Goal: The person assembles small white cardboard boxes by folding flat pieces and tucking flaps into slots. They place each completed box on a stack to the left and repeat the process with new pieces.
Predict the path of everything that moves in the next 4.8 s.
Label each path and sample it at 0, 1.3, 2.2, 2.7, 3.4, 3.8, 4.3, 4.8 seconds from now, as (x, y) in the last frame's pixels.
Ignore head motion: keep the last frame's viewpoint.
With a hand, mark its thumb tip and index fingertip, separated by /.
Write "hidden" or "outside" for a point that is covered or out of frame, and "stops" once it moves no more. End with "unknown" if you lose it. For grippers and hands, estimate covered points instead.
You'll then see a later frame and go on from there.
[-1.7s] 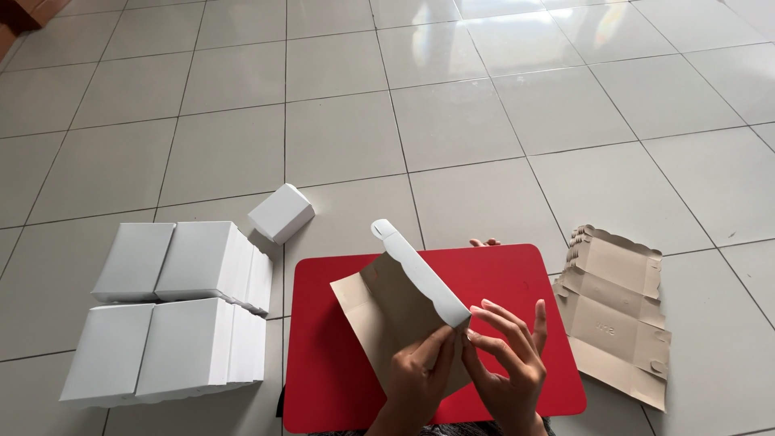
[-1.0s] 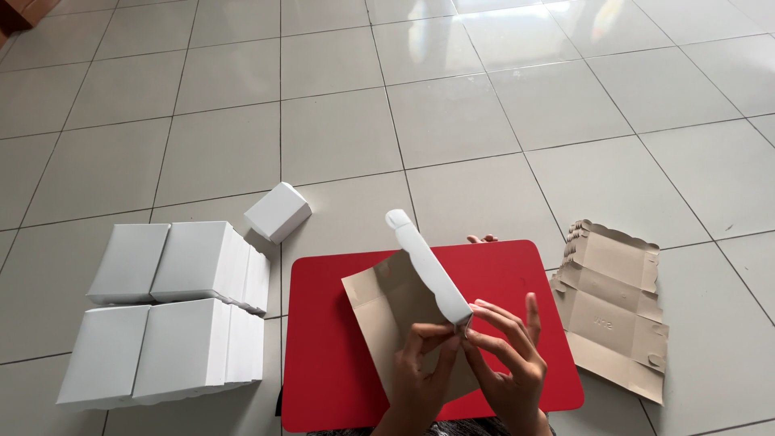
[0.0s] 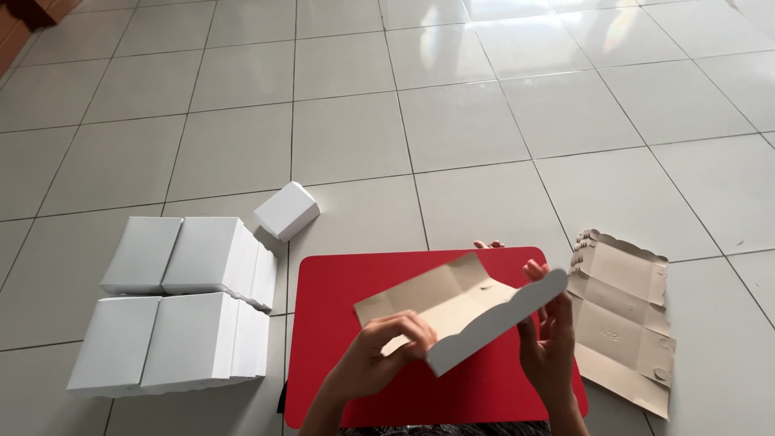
white cardboard box with brown interior: (458, 312) (408, 327) (422, 328) (441, 288) (444, 285) (436, 286) (418, 291) (411, 306)
left hand: (424, 343)/(424, 354) (465, 371)/(455, 355) (465, 373)/(488, 379) (378, 383)/(404, 346) (451, 346)/(453, 330) (430, 341)/(449, 326) (441, 339)/(452, 331) (444, 344)/(446, 345)
right hand: (520, 307)/(542, 269) (463, 352)/(460, 352) (471, 382)/(469, 380) (407, 383)/(399, 368) (531, 298)/(553, 284) (539, 274)/(534, 265) (467, 335)/(486, 284) (448, 360)/(453, 316)

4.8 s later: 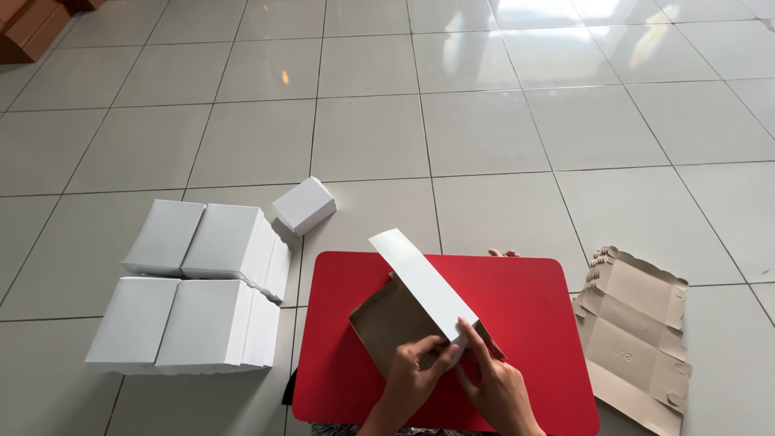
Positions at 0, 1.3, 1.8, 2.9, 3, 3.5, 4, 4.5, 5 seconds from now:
left hand: (456, 349)/(457, 351) (450, 354)/(450, 354) (457, 357)/(457, 354) (447, 357)/(456, 358) (448, 358)/(456, 359) (446, 358)/(452, 358) (452, 361)/(451, 356) (448, 356)/(443, 360) (446, 355)/(446, 347)
right hand: (456, 366)/(465, 322) (458, 361)/(469, 375) (464, 358)/(474, 376) (470, 358)/(481, 376) (468, 358)/(478, 374) (462, 357)/(474, 373) (461, 356)/(472, 374) (460, 355)/(468, 367) (460, 357)/(466, 360)

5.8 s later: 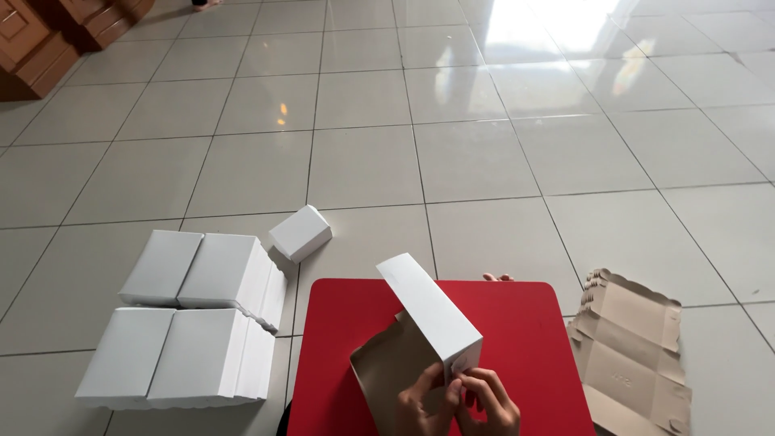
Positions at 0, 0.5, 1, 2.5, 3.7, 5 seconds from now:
white cardboard box with brown interior: (418, 337) (422, 334) (434, 337) (397, 346) (403, 355) (416, 344)
left hand: (458, 383)/(453, 368) (457, 372)/(457, 363) (458, 401)/(456, 395) (439, 385)/(445, 385) (449, 389)/(444, 366) (467, 381)/(472, 352)
right hand: (456, 381)/(456, 382) (449, 392)/(492, 345) (460, 385)/(502, 341) (456, 384)/(456, 377) (449, 399)/(470, 395) (492, 385)/(487, 345)

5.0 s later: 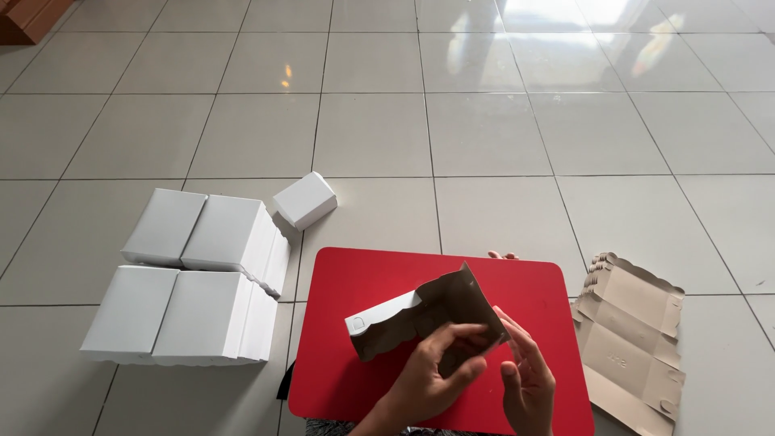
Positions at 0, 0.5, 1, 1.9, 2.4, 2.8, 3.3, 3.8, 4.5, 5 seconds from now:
white cardboard box with brown interior: (430, 320) (437, 325) (440, 329) (437, 337) (431, 334) (436, 340) (436, 341) (433, 333) (433, 332) (429, 340)
left hand: (482, 360)/(488, 331) (461, 334)/(469, 336) (415, 277)/(462, 291) (449, 325)/(458, 320) (442, 318)/(448, 316) (449, 324)/(452, 317) (450, 326)/(462, 323) (439, 334)/(452, 321) (478, 359)/(480, 349) (472, 354)/(478, 347)
right hand: (505, 365)/(501, 324) (519, 330)/(515, 307) (484, 340)/(496, 306) (451, 360)/(455, 312) (463, 328)/(464, 320) (457, 324)/(473, 337) (460, 323)/(472, 334) (449, 332)/(445, 315) (451, 330)/(457, 300) (445, 344)/(449, 309)

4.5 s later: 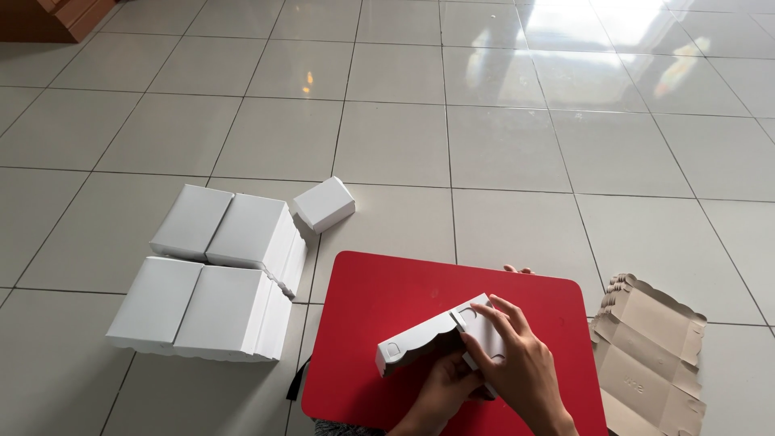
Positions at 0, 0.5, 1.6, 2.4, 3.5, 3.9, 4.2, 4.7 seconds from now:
white cardboard box with brown interior: (446, 339) (442, 346) (441, 342) (434, 341) (468, 367) (474, 357) (456, 338) (462, 330)
left hand: (490, 369)/(492, 360) (484, 363)/(490, 357) (473, 350)/(478, 334) (469, 352)/(472, 338) (418, 345)/(423, 308) (451, 352)/(444, 303) (430, 328)/(442, 306) (429, 323)/(440, 296)
right hand: (465, 338)/(472, 308) (458, 352)/(463, 317) (483, 360)/(490, 358) (475, 371)/(471, 355) (514, 338)/(512, 334) (484, 351)/(508, 311) (467, 398)/(464, 352) (483, 386)/(478, 346)

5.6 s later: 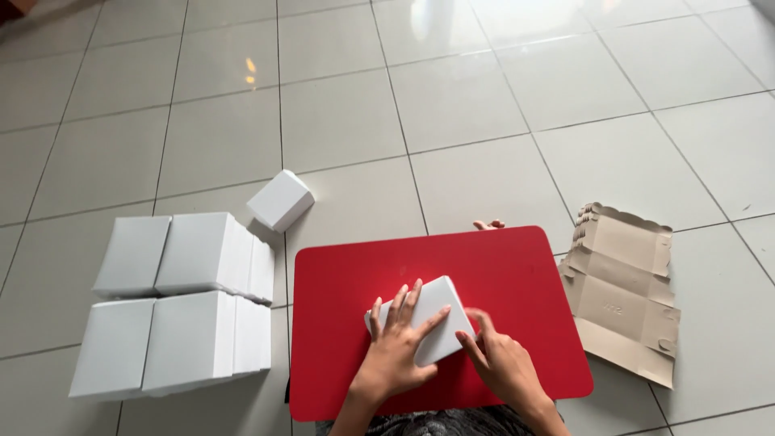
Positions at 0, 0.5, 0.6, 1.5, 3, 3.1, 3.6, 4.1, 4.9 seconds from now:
white cardboard box with brown interior: (421, 322) (420, 321) (423, 321) (64, 359) (98, 347) (98, 347) (98, 347) hidden hidden
left hand: (434, 369)/(449, 308) (446, 351)/(434, 303) (427, 337)/(391, 296) (67, 408)/(8, 427) (79, 387)/outside (84, 383)/outside (423, 359)/(414, 323) (541, 303)/(541, 284) (567, 336)/(563, 330)
right hand: (459, 334)/(466, 317) (470, 326)/(466, 320) (473, 323)/(468, 318) (115, 298)/(103, 285) (110, 294)/(109, 267) (138, 307)/(142, 270) (453, 285)/(467, 262) (566, 352)/(593, 325) (604, 326)/(599, 326)

